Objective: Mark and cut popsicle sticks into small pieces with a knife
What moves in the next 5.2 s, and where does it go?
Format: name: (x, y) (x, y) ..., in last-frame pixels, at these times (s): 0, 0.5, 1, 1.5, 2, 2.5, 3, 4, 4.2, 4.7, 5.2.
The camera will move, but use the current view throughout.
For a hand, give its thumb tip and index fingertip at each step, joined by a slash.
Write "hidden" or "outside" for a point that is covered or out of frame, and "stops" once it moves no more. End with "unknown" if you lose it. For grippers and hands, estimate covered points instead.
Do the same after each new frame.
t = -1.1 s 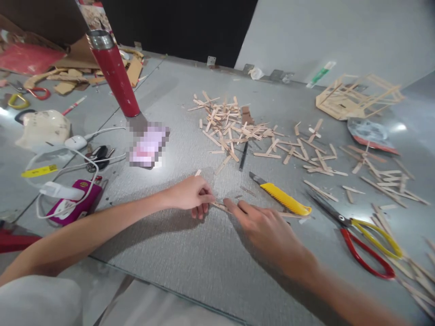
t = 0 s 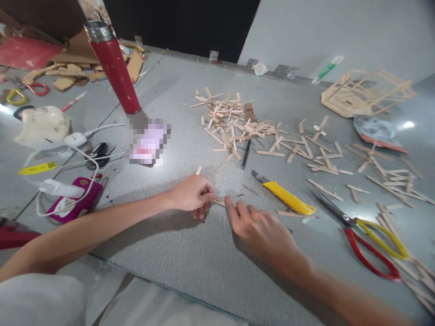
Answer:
yellow utility knife: (285, 195) (285, 195) (285, 195) (279, 189) (249, 217) (249, 213) (249, 211) (248, 211) (250, 210) (251, 211) (241, 205)
right hand: (245, 213)/(227, 201) (248, 213)/(227, 201) (292, 205)/(270, 185) (278, 192)/(269, 190) (252, 222)/(240, 213) (251, 217)/(241, 211) (250, 215)/(241, 208) (269, 215)/(241, 206) (268, 213)/(239, 204) (267, 211)/(239, 203) (258, 208)/(244, 212)

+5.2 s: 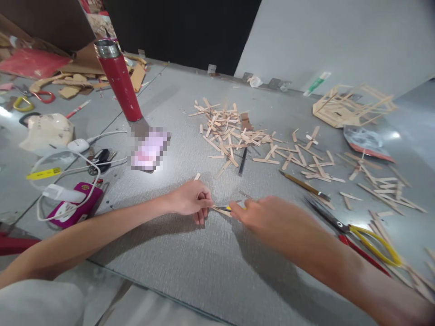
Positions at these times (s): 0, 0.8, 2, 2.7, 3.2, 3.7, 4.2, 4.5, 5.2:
yellow utility knife: (239, 211) (262, 225) hidden hidden hidden hidden hidden hidden hidden
left hand: (215, 205)/(207, 213) (219, 207)/(209, 213) (222, 207)/(209, 213) (216, 204)/(209, 213) (225, 207)/(209, 213) (223, 207)/(209, 213) (219, 206)/(209, 213) (217, 206)/(209, 213) (216, 205)/(208, 213)
right hand: (255, 215)/(241, 218) (281, 237)/(253, 217) (257, 223)/(238, 210) (257, 218)/(247, 225) (254, 221)/(246, 223) (258, 219)/(242, 218) (252, 218)/(242, 221) (251, 217)/(242, 222) (254, 216)/(244, 224)

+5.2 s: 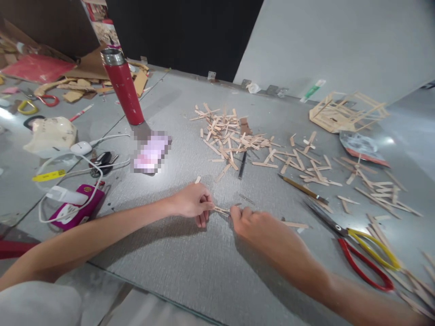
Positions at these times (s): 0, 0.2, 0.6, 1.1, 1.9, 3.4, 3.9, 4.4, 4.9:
wooden popsicle stick: (222, 212) (222, 213) (222, 211) (227, 187) (212, 165) (225, 182) stops
left hand: (216, 208)/(209, 216) (221, 209)/(209, 216) (219, 209)/(210, 216) (220, 190)/(217, 195) (205, 173)/(205, 177) (212, 136)/(211, 129) (215, 126)/(214, 119) (217, 129)/(216, 121) (214, 168)/(218, 169)
right hand: (254, 219)/(244, 227) (252, 217)/(242, 225) (253, 215)/(256, 221) (256, 211)/(257, 211) (254, 211)/(253, 208) (256, 210)/(251, 203) (255, 209)/(250, 205) stops

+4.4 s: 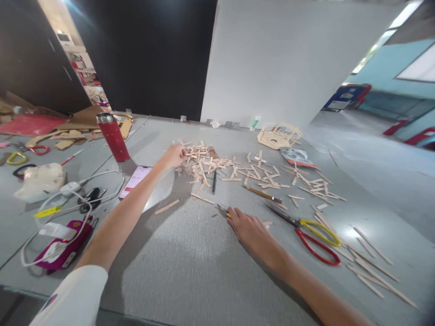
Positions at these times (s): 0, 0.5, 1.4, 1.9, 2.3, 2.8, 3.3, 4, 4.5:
yellow utility knife: (232, 218) (232, 219) (254, 204) (258, 209) stops
wooden popsicle stick: (203, 199) (203, 199) (200, 189) (201, 188) (200, 188) (201, 189) (228, 202) (229, 209) (234, 212)
wooden popsicle stick: hidden hidden hidden hidden (276, 186) (274, 186) (250, 207) (237, 210) (238, 212)
left hand: (190, 158)/(189, 152) (190, 189)/(194, 189) (188, 190)/(191, 192) (189, 189)/(193, 191) (189, 191)/(194, 192) (192, 192)/(197, 193) (216, 207)/(216, 212) (221, 212)/(221, 215) (222, 216)/(224, 219)
right hand: (229, 220)/(227, 217) (229, 220)/(228, 218) (247, 206)/(249, 201) (275, 194)/(267, 191) (276, 200)/(263, 187) (277, 185)/(277, 187) (263, 211)/(269, 209) (247, 228)/(234, 225) (247, 234)/(234, 225)

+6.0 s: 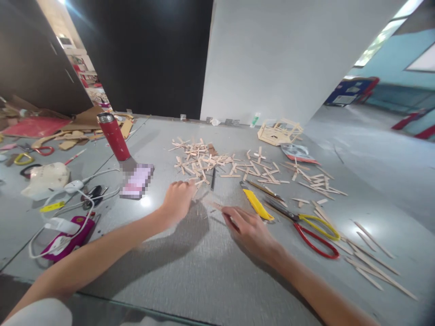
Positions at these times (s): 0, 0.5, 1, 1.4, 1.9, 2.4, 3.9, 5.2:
yellow utility knife: (258, 205) (258, 205) (254, 195) (283, 185) (295, 195) stops
black pencil: (213, 177) (213, 177) (213, 177) (213, 177) (213, 177) (217, 177) (229, 214) (225, 213)
wooden popsicle stick: (199, 183) (196, 195) stops
wooden popsicle stick: (220, 207) (208, 224) (203, 227) (205, 227) (205, 224) (204, 222) (201, 220) (198, 216)
left hand: (187, 193)/(193, 193) (197, 228)/(205, 227) (186, 231)/(197, 230) (189, 236)/(201, 232) (192, 238)/(201, 233) (192, 237)/(199, 232) (194, 235)/(199, 230) (196, 241)/(199, 232)
right hand: (227, 215)/(222, 217) (216, 226)/(213, 228) (246, 201)/(241, 197) (280, 186)/(275, 180) (246, 181)/(234, 177) (225, 177)/(220, 180) (203, 219)/(213, 225) (203, 212)/(214, 225)

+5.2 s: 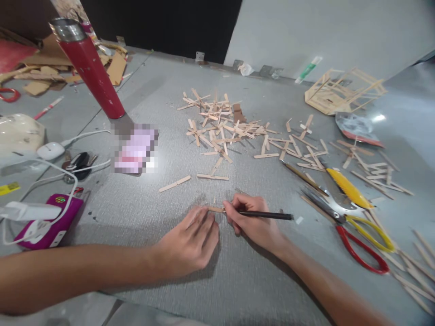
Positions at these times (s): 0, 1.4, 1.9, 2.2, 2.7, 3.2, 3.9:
black pencil: (260, 215) (288, 212) (263, 218) (262, 219) (262, 217) stops
right hand: (222, 203)/(235, 221) (239, 195)/(255, 214) (224, 204)/(238, 221) stops

